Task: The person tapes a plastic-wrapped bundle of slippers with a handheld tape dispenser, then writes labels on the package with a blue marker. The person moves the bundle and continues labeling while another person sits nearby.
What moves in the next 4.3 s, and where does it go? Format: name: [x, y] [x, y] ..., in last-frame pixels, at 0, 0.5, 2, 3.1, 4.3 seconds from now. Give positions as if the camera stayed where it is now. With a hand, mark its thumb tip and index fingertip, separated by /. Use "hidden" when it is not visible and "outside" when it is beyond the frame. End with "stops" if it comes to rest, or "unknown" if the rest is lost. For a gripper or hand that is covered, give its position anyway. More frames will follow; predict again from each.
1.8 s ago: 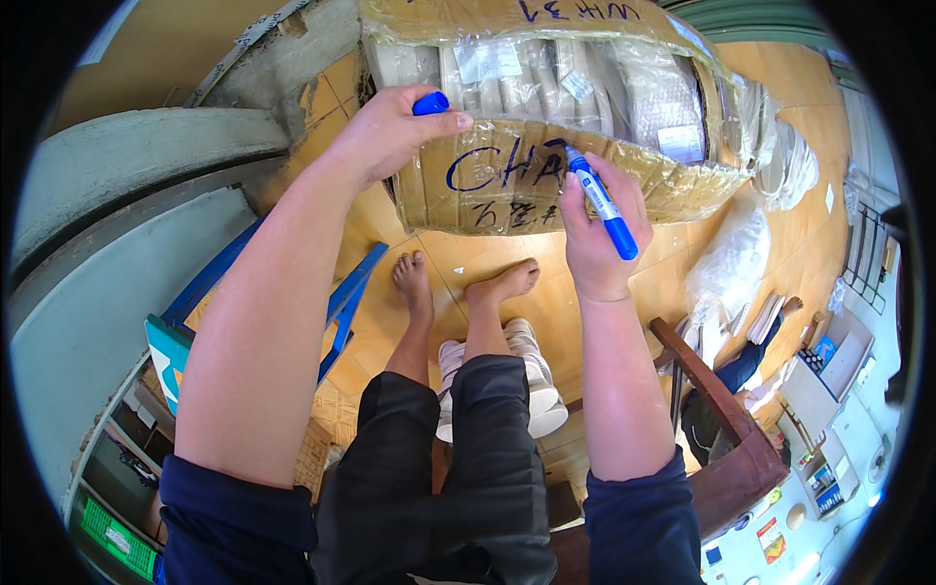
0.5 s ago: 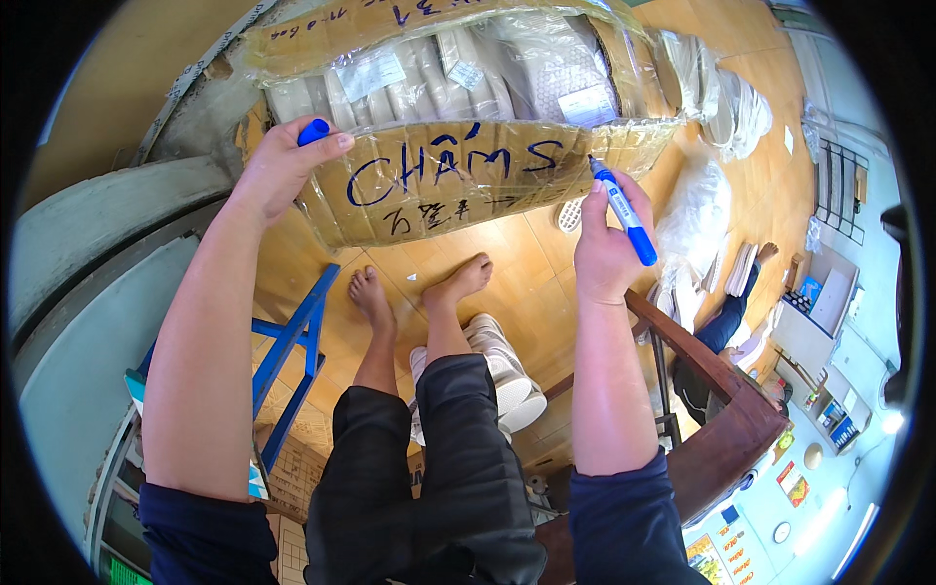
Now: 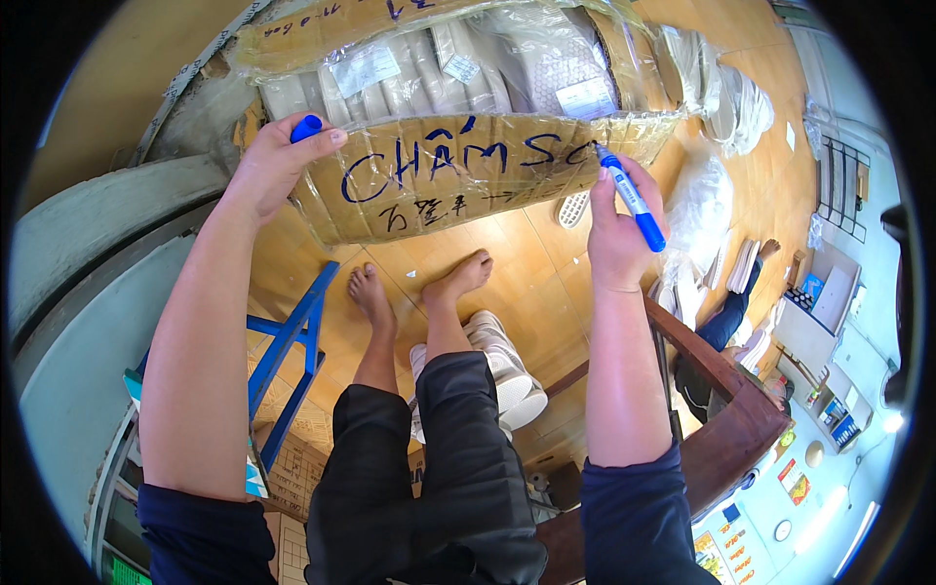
blue and white marker: [630, 197] [644, 205] [505, 463] hidden hidden
blue marker cap: [306, 129] [304, 129] [374, 464] hidden hidden
taped cardboard box of slippers: [450, 92] [452, 93] [464, 73] stops
left hand: [342, 134]/[331, 137] [340, 134]/[328, 137] [403, 476]/[376, 449] unknown
right hand: [602, 175]/[618, 164] [617, 180]/[631, 172] [465, 477]/[467, 462] unknown

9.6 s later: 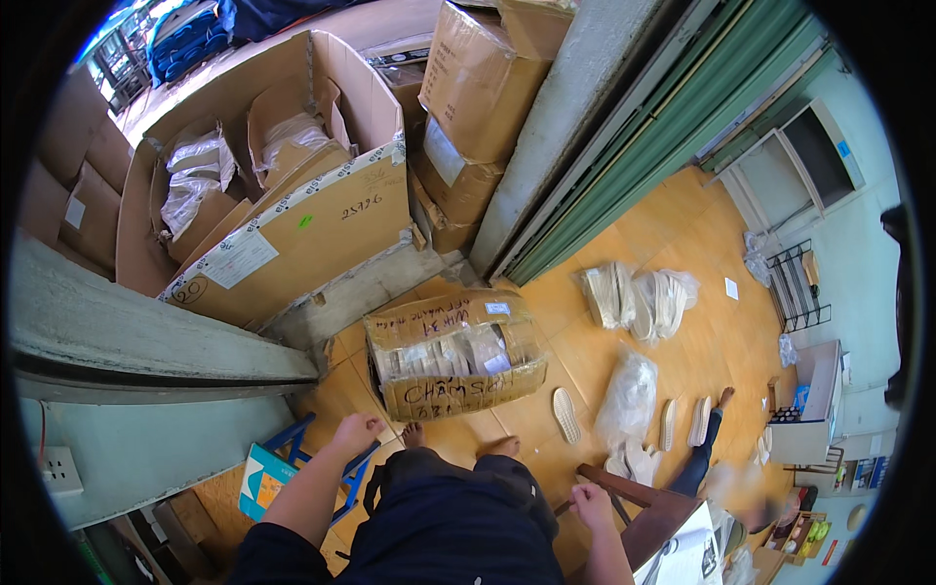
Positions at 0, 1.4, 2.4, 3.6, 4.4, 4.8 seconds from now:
blue and white marker: hidden hidden hidden [557, 504] [664, 405] [554, 414]
blue marker cap: hidden hidden hidden [548, 501] [514, 506] [435, 513]
left hand: [382, 425]/[374, 425] [312, 384]/[307, 390] [368, 464]/[374, 450] [541, 508]/[560, 495] [517, 510]/[505, 530] [446, 514]/[428, 522]
right hand: [573, 489]/[572, 494] [537, 486]/[534, 494] [503, 528]/[501, 529] [555, 514]/[573, 480] [662, 406]/[647, 402] [540, 411]/[545, 403]

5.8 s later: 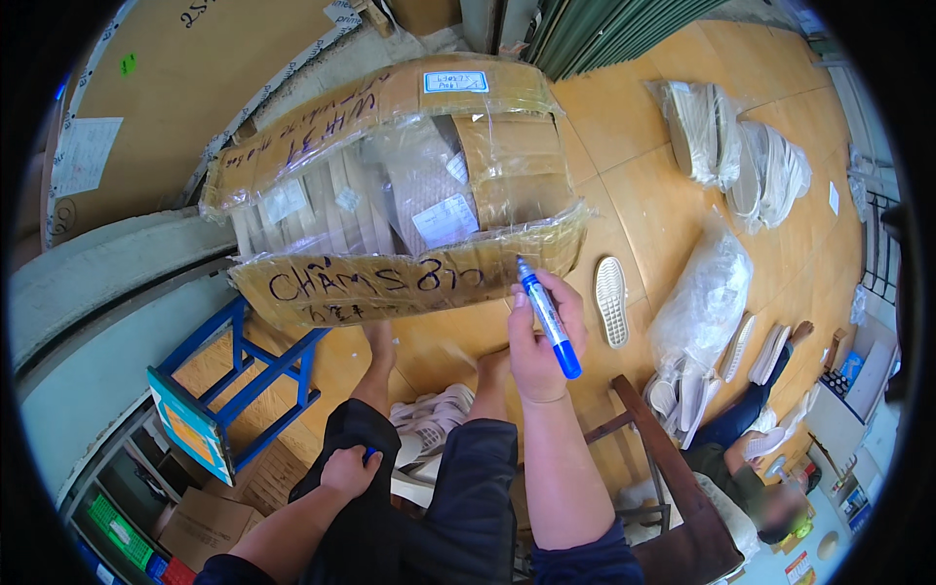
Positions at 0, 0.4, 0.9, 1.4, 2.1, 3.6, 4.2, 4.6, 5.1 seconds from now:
blue and white marker: [548, 317] [543, 333] [541, 330] [546, 313] [545, 324] [575, 320] [595, 302] [590, 307] [609, 287]
right hand: [518, 298]/[538, 275] [519, 313]/[538, 291] [512, 313]/[529, 291] [511, 288]/[529, 268] [511, 304]/[527, 287] [545, 294]/[560, 281] [558, 281]/[571, 267] [557, 288]/[571, 271] [572, 266]/[586, 251]

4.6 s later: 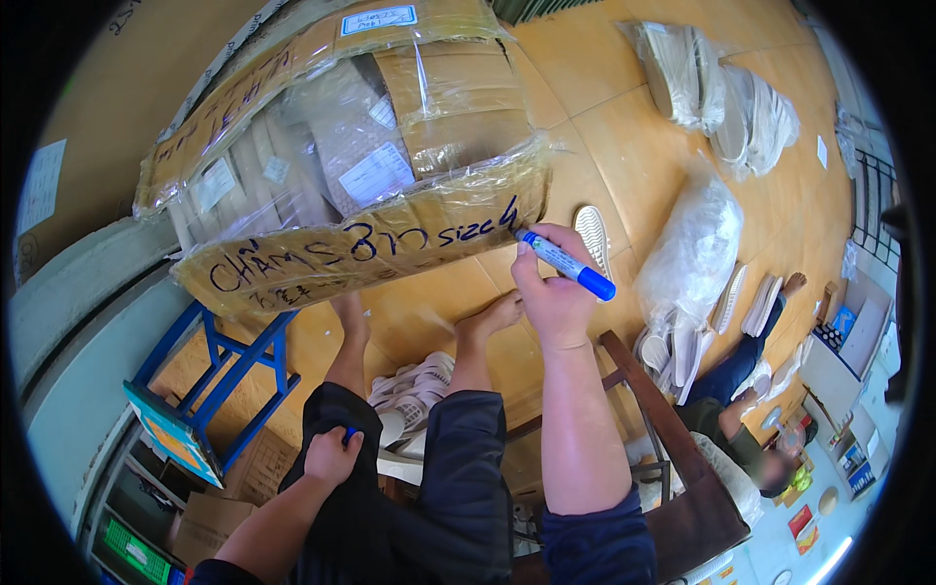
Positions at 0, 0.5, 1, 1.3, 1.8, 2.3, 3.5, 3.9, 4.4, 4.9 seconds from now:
blue and white marker: [565, 263] [586, 238] [585, 286] [559, 337] [582, 231] [582, 233] outside hidden hidden hidden
blue marker cap: [350, 434] [348, 434] [346, 432] [335, 423] [330, 425] [335, 427] hidden hidden hidden hidden
left hand: [360, 435]/[344, 447] [360, 435]/[344, 447] [357, 433]/[341, 445] [347, 424]/[329, 434] [342, 426]/[323, 438] [346, 428]/[329, 440] outside unknown
right hand: [524, 243]/[539, 223] [540, 217]/[556, 198] [539, 269]/[553, 254] [528, 314]/[535, 302] [544, 210]/[550, 196] [540, 208]/[548, 195] outside unknown

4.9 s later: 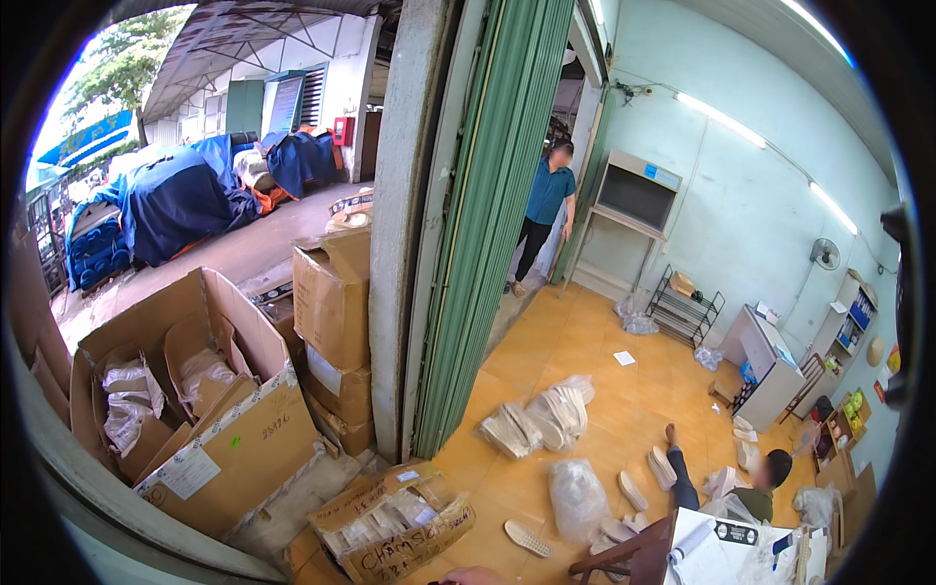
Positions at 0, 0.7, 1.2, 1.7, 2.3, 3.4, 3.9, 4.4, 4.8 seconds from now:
taped cardboard box of slippers: [392, 525] [392, 525] [392, 525] [392, 525] [392, 525] [443, 535] [441, 550] [437, 555] outside
left hand: outside outside outside outside [325, 491]/[311, 492] outside [349, 503]/[343, 511] [354, 505]/[356, 516] [372, 461]/[375, 466]
right hand: outside/[438, 584] outside outside [517, 557]/[520, 564] [493, 536]/[492, 547] [521, 500]/[522, 495] [536, 555]/[528, 565] [530, 567]/[528, 573] outside

